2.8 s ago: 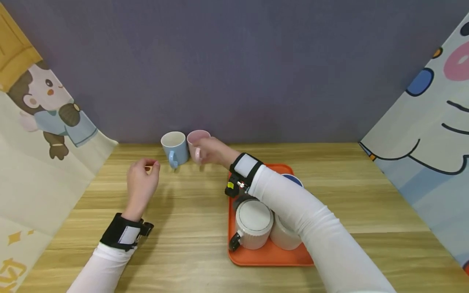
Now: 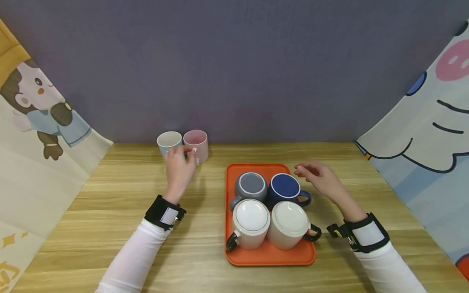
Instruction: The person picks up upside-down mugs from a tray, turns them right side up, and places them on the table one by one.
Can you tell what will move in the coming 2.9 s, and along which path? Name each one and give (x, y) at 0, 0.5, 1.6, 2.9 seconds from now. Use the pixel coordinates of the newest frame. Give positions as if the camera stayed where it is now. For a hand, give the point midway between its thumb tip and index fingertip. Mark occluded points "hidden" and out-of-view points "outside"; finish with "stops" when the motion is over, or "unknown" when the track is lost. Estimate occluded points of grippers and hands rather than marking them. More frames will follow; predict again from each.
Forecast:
dark blue mug: (284, 190) (284, 190) (284, 190) (287, 178)
left hand: (193, 151) (199, 153) (201, 155) (203, 151)
right hand: (300, 169) (302, 181) (305, 199) (311, 182)

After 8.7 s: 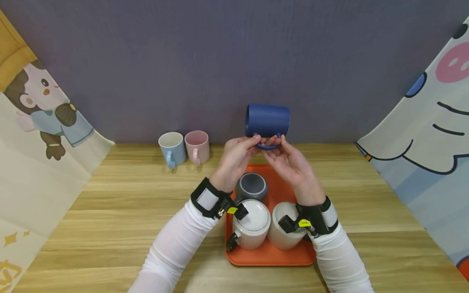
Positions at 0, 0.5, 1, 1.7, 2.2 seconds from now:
dark blue mug: (267, 120) (266, 120) (265, 121) (261, 119) (250, 115)
left hand: (263, 136) (261, 137) (262, 133) (260, 131) (250, 129)
right hand: (281, 136) (277, 137) (276, 140) (271, 140) (279, 136)

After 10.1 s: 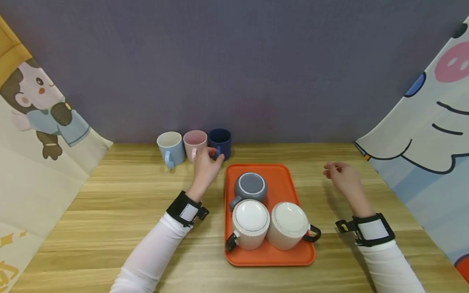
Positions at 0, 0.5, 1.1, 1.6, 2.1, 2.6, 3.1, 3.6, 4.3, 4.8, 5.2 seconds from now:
gray mug: (251, 187) (251, 187) (251, 187) (251, 187) (251, 187) (251, 188) (252, 187) (251, 185) (249, 167) (246, 151) (246, 141)
left hand: (220, 153) (222, 159) (229, 174) (237, 191) (239, 201) (243, 204) (243, 203) (241, 201) (241, 178) (238, 163) (238, 153)
right hand: (332, 166) (324, 165) (316, 163) (313, 164) (306, 162) (303, 162) (302, 160) (303, 159) (303, 148) (299, 145) (296, 144)

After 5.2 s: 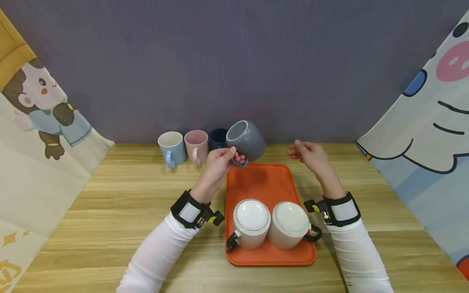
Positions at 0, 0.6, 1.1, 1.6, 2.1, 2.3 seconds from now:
gray mug: (246, 141) (248, 129) (250, 123) (255, 120) stops
left hand: (239, 152) (241, 141) (242, 135) (246, 132) stops
right hand: (296, 144) (287, 143) (277, 143) (275, 143) (266, 144) (263, 143)

